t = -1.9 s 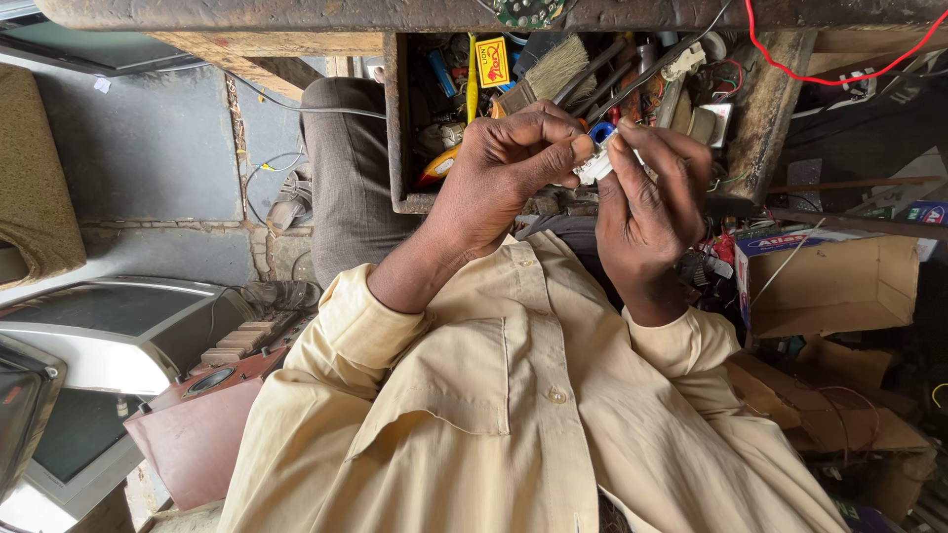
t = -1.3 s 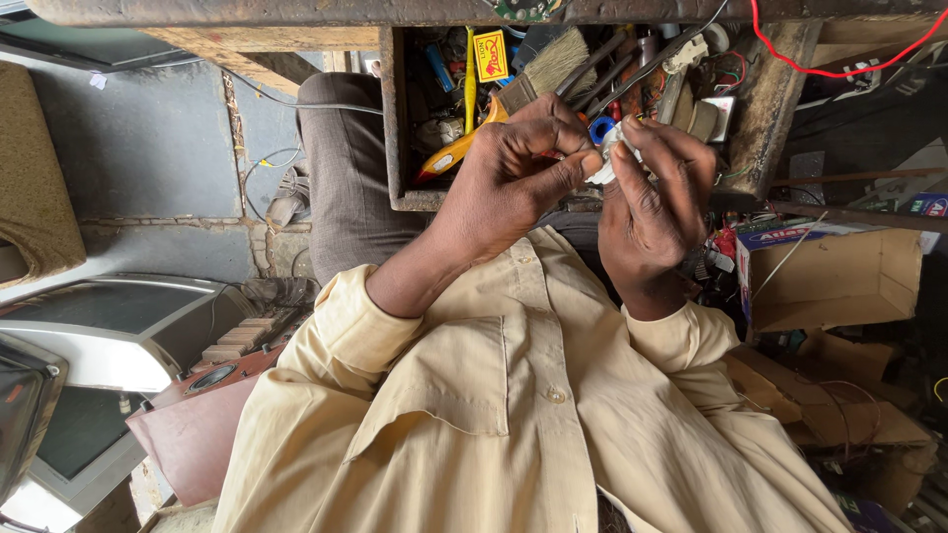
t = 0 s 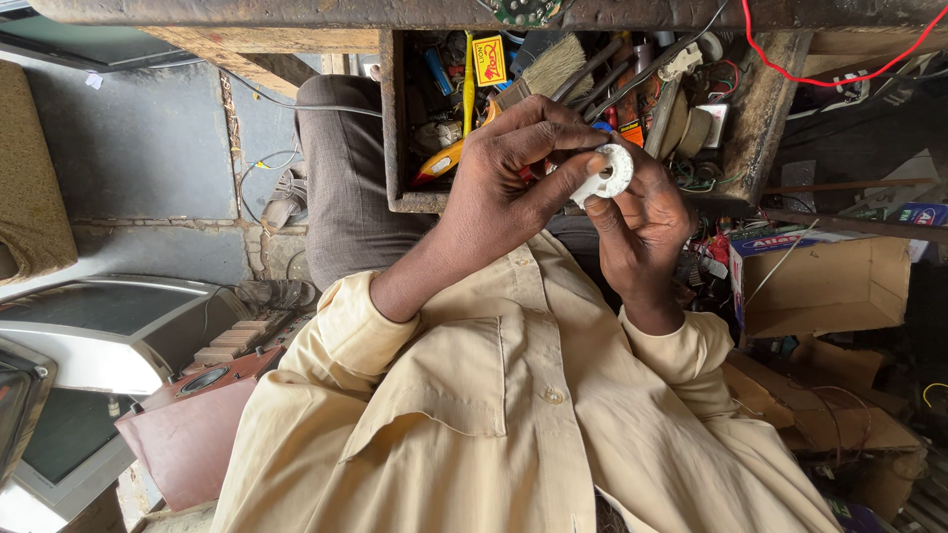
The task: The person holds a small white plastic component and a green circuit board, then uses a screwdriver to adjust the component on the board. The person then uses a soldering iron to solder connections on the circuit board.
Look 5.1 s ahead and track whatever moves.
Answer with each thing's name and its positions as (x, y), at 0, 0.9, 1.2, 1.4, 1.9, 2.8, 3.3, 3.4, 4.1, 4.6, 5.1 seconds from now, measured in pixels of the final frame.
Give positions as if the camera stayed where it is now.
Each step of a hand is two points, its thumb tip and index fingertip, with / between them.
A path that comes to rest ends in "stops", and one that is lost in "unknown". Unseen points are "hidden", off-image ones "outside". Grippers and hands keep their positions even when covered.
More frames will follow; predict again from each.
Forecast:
white plastic socket: (606, 175) (610, 173) (606, 176) (605, 172) (605, 168) (601, 152) (601, 143) (599, 143) (601, 141) (592, 140) (588, 140)
left hand: (598, 164)/(603, 139) (598, 172)/(605, 135) (605, 169)/(604, 137) (601, 165)/(602, 133) (598, 157)/(601, 130) (587, 116)/(589, 124) (586, 106)/(592, 109) (582, 107)/(591, 113) (574, 88)/(595, 97) (577, 115)/(577, 117) (574, 109)/(572, 121)
right hand: (592, 200)/(618, 140) (593, 189)/(628, 139) (587, 192)/(622, 139) (589, 192)/(619, 138) (589, 189)/(612, 140) (605, 175)/(605, 119) (617, 159)/(597, 120) (611, 161)/(599, 106) (609, 160)/(594, 110) (597, 162)/(603, 102) (594, 161)/(589, 120)

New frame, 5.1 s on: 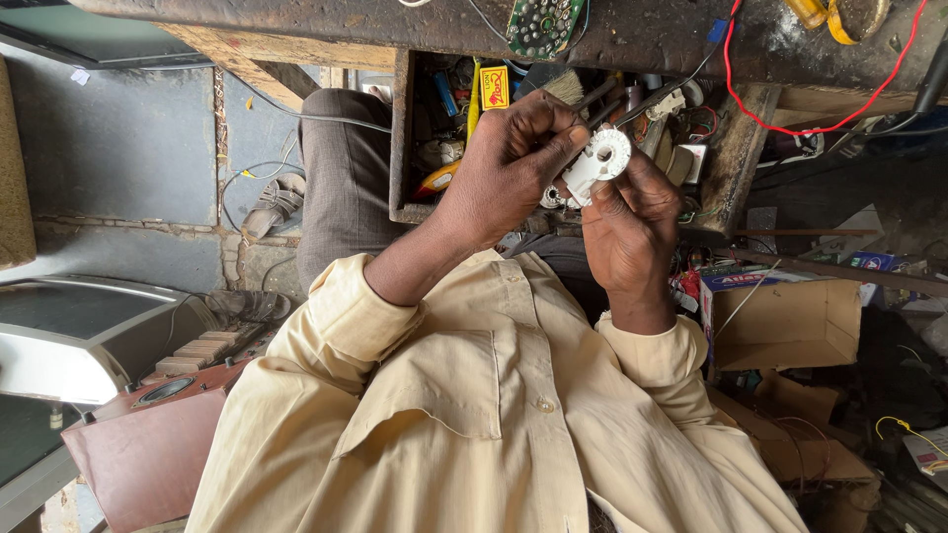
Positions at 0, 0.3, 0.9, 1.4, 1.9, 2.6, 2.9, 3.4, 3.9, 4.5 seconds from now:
white plastic socket: (597, 161) (596, 165) (597, 167) (603, 166) (606, 168) (609, 171) (617, 171) (617, 154) (636, 153) (617, 163)
left hand: (588, 133)/(584, 143) (592, 128)/(583, 143) (592, 133)/(593, 148) (592, 128)/(596, 147) (593, 124)/(603, 133) (589, 142)/(611, 120) (590, 167)/(592, 128) (601, 183)/(602, 162) (578, 165)/(581, 146) (590, 164)/(599, 157)
right hand: (601, 181)/(598, 144) (596, 186)/(602, 136) (598, 188)/(605, 141) (610, 182)/(606, 139) (619, 185)/(612, 136) (627, 186)/(613, 145) (627, 189)/(623, 143) (604, 181)/(636, 131) (650, 172)/(645, 128) (625, 182)/(630, 129)

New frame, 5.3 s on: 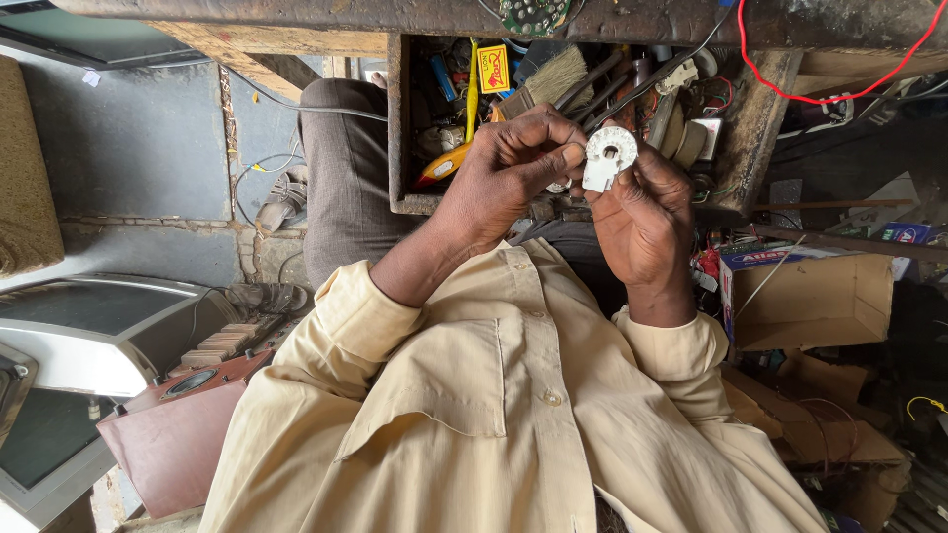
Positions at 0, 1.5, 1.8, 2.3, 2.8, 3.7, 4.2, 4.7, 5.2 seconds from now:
white plastic socket: (607, 155) (606, 156) (596, 150) (599, 155) (593, 168) (606, 154) (607, 157) (612, 155) (643, 155)
left hand: (579, 154)/(588, 160) (577, 154)/(595, 135) (584, 166)/(590, 130) (585, 176)/(589, 138) (575, 182)/(591, 151) (598, 188)/(595, 128) (606, 203)/(597, 125) (603, 193)/(590, 124) (542, 104)/(469, 32)
right hand: (623, 172)/(611, 131) (626, 174)/(615, 145) (616, 164)/(624, 143) (621, 165)/(625, 150) (614, 184)/(631, 156) (628, 169)/(607, 131) (634, 164)/(601, 135) (639, 155)/(594, 133) (668, 163)/(643, 133)

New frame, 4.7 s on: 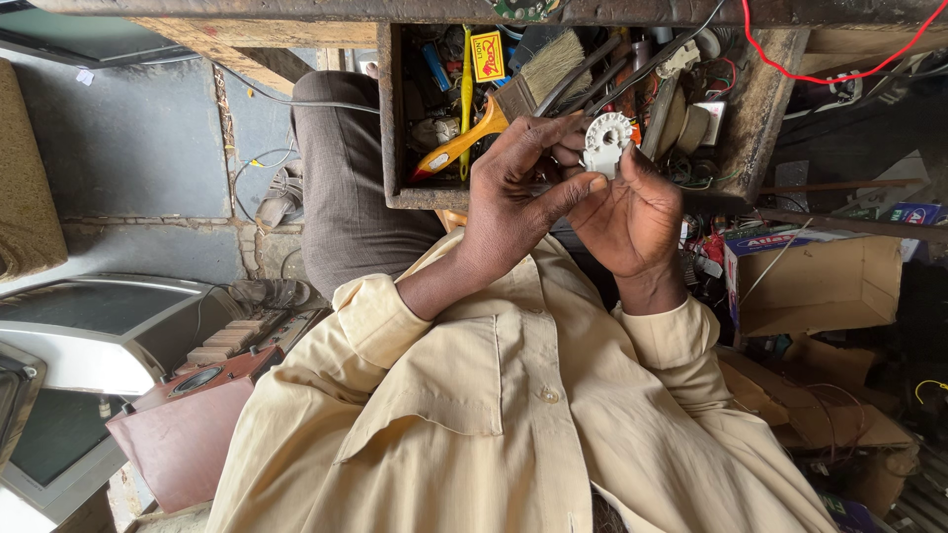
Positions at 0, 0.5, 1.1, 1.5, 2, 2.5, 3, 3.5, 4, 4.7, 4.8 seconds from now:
white plastic socket: (607, 145) (639, 144) (636, 156) (637, 146) (609, 90) (529, 80) (551, 60) (542, 27) (550, 43) (557, 46) (559, 45)
small green and brown circuit board: (524, 7) (524, 7) outside outside outside outside outside outside outside outside outside
left hand: (599, 185)/(583, 114) (534, 94)/(455, 23) (562, 49)/outside (490, 66)/outside (422, 33)/outside (406, 36)/outside (416, 36)/outside (433, 50)/(447, 2) (517, 66)/outside (515, 40)/outside (516, 40)/outside
right hand: (635, 144)/(589, 123) (665, 151)/(639, 121) (662, 163)/(641, 132) (659, 153)/(645, 111) (623, 105)/(627, 51) (546, 93)/(533, 24) (555, 81)/outside (493, 76)/(503, 30) (565, 21)/(556, 5) (590, 10)/(566, 2) (589, 13)/(569, 5)

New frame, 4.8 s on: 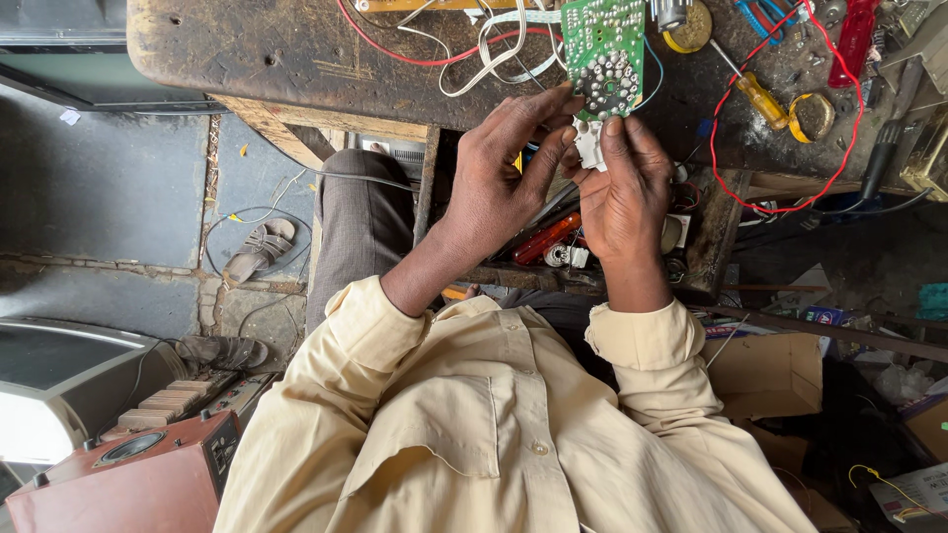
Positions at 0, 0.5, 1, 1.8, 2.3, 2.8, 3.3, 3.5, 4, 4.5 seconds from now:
white plastic socket: (590, 144) (589, 140) (577, 134) (579, 154) (576, 139) (570, 131) (554, 132) (551, 133) stops
small green and brown circuit board: (603, 55) (591, 62) (530, 87) (527, 82) (520, 75) (530, 73) (533, 75) (533, 73) (537, 74) (541, 77)
left hand: (568, 136)/(568, 86) (586, 154)/(562, 72) (529, 159)/(514, 87) (527, 145)/(517, 86) (494, 129)/(496, 78) (503, 127)/(505, 77) (500, 130)/(515, 91) (501, 127)/(517, 88) (502, 129)/(519, 90) (505, 132)/(522, 95)
right hand: (617, 124)/(601, 116) (598, 129)/(589, 125) (549, 152)/(551, 135) (561, 164)/(592, 117) (590, 152)/(596, 103) (557, 148)/(579, 105) (544, 146)/(560, 108) (541, 147)/(556, 110) stops

